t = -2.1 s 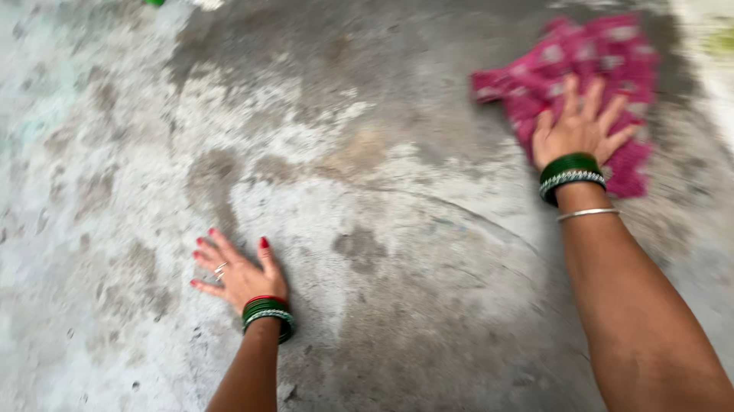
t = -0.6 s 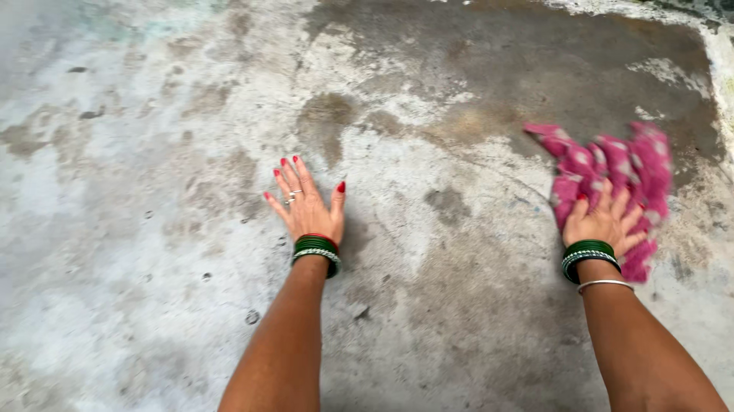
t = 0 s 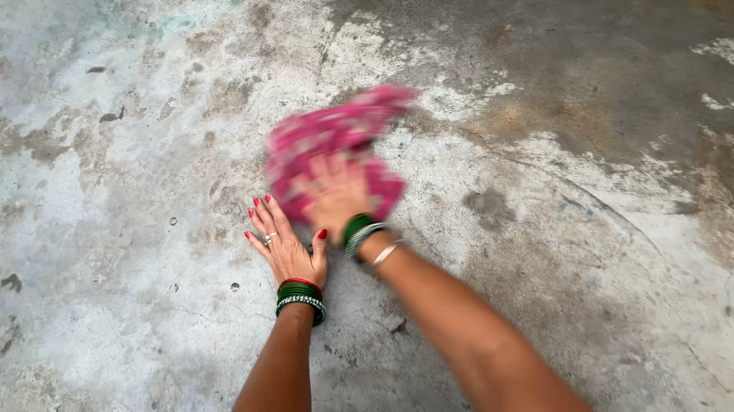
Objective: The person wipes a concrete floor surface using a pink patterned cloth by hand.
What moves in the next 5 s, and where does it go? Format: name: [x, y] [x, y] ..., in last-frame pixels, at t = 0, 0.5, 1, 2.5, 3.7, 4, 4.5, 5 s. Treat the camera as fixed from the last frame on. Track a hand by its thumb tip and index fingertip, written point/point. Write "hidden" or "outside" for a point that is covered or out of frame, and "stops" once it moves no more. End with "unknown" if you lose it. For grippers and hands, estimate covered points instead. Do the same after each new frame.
pink patterned cloth: [333, 154] [423, 142] outside outside [354, 216] [480, 177] [729, 195] [443, 214]
left hand: [326, 225]/[267, 197] [330, 222]/[280, 192] [465, 213]/[425, 170] [481, 220]/[440, 173] [332, 232]/[282, 220] [408, 225]/[364, 195] [429, 232]/[385, 195] [427, 233]/[383, 195]
right hand: [307, 207]/[300, 175] [424, 169]/[422, 133] outside [730, 149]/outside [352, 282]/[338, 248] [494, 216]/[490, 179] [680, 213]/[722, 185] [429, 285]/[420, 245]

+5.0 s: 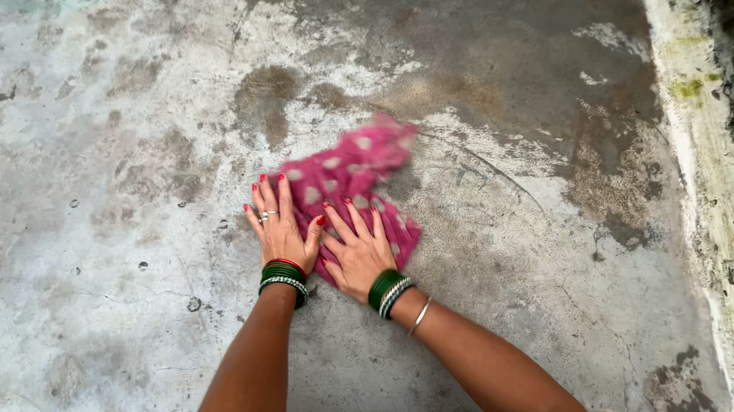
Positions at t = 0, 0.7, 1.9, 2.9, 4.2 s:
pink patterned cloth: [342, 197] [586, 125] [278, 163] [495, 186] [653, 314]
left hand: [324, 215]/[280, 175] [334, 218]/[292, 172] [249, 189]/[193, 165] [378, 163]/[334, 125] [382, 252]/[345, 206]
right hand: [326, 266]/[319, 226] [570, 135]/[599, 117] [296, 193]/[278, 166] [438, 212]/[454, 178] [598, 306]/[634, 296]

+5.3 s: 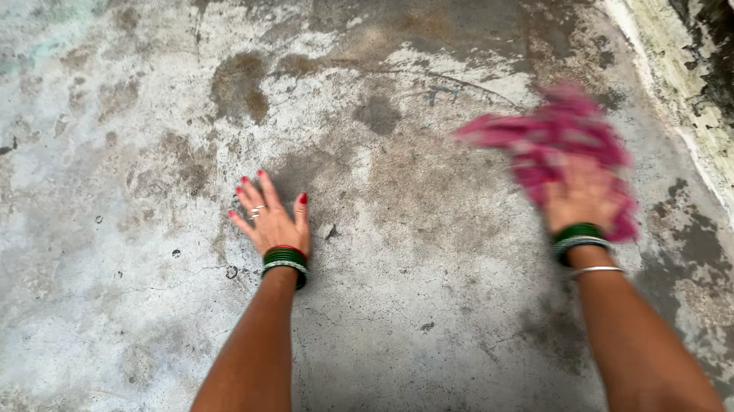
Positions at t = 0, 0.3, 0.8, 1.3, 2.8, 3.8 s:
pink patterned cloth: [564, 154] [618, 148] [282, 155] [357, 200] [342, 182] [545, 101]
left hand: [302, 191]/[256, 171] [304, 189]/[254, 169] [254, 195]/[209, 177] [336, 196]/[291, 172] [314, 180]/[266, 162] [230, 188]/[169, 174]
right hand: [549, 184]/[568, 157] [572, 156]/[606, 135] [274, 218]/[259, 188] [378, 244]/[364, 210] [329, 248]/[318, 212] [509, 110]/[535, 87]

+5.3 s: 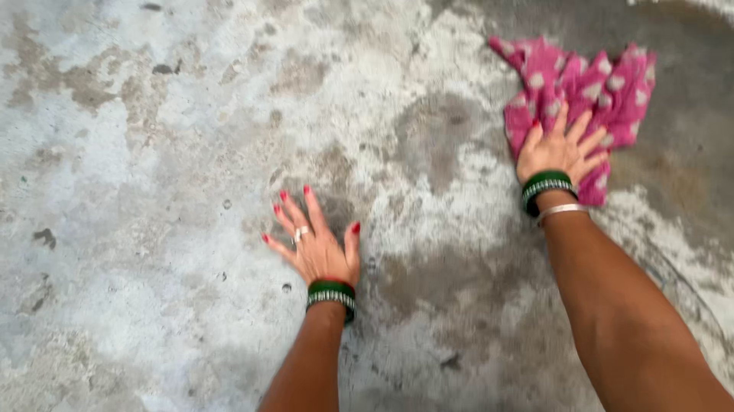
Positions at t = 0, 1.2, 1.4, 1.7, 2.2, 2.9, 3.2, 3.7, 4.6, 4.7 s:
pink patterned cloth: [573, 109] [307, 70] [330, 54] [478, 5] [421, 5] [361, 2] outside [253, 74] [481, 94] [479, 91]
left hand: [357, 217]/[306, 185] [363, 167]/[311, 125] [363, 166]/[311, 124] [363, 168]/[312, 126] [370, 169]/[318, 129] [366, 168]/[313, 131] [367, 164]/[312, 129] [361, 163]/[310, 131] [362, 149]/[306, 118] [362, 150]/[306, 119]
right hand: [535, 126]/[569, 100] [309, 133]/[290, 97] [342, 80]/[329, 46] [467, 15]/outside [382, 43]/[397, 11] [369, 29]/outside [388, 24]/outside [278, 126]/[252, 104] [450, 136]/[476, 102] [444, 114]/[477, 82]

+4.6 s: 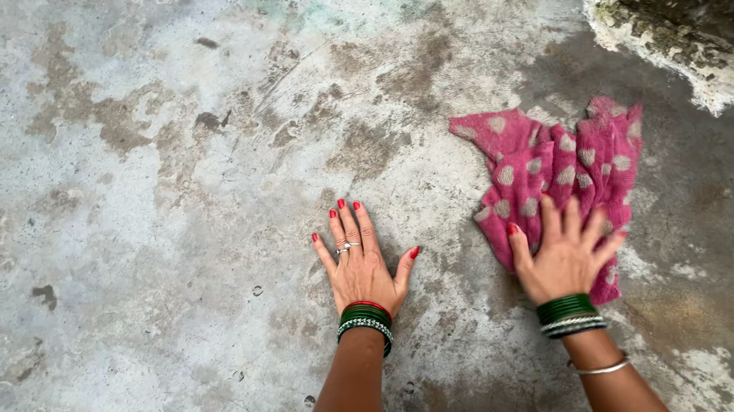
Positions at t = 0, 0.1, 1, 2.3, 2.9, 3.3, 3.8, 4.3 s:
pink patterned cloth: [560, 189] [558, 186] [471, 125] [591, 264] [509, 183] [284, 191] [495, 174] [493, 183]
left hand: [414, 246]/[353, 205] [413, 247]/[352, 205] [420, 248]/[356, 202] [359, 311]/[298, 267] [366, 306]/[303, 259] [358, 303]/[291, 256] stops
right hand: [515, 231]/[550, 194] [511, 206]/[555, 172] [467, 155]/[474, 111] [537, 271]/[578, 239] [451, 177]/[483, 143] [283, 241]/[249, 207] [482, 191]/[504, 150] [444, 207]/[464, 167]

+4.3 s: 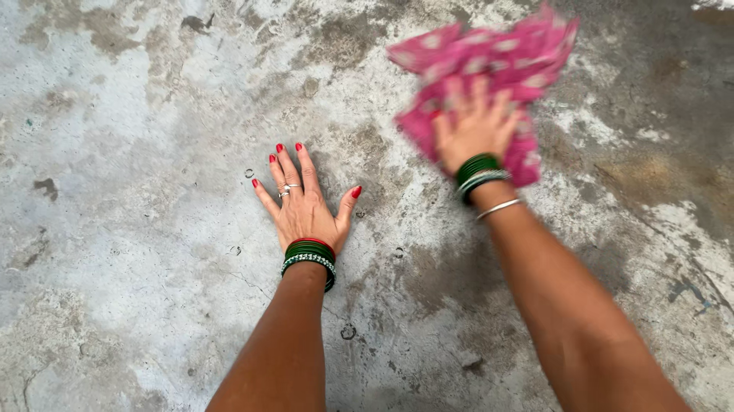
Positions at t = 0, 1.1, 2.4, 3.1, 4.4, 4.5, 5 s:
pink patterned cloth: [482, 89] [640, 160] [404, 220] outside outside outside [588, 246]
left hand: [358, 189]/[297, 147] [357, 172]/[300, 132] [359, 172]/[311, 136] [612, 251]/[594, 189] [478, 278]/[457, 222] [401, 294]/[373, 240] [344, 306]/[298, 257]
right hand: [437, 115]/[456, 77] [622, 179]/[653, 148] [361, 282]/[358, 235] outside outside outside [516, 258]/[541, 220]

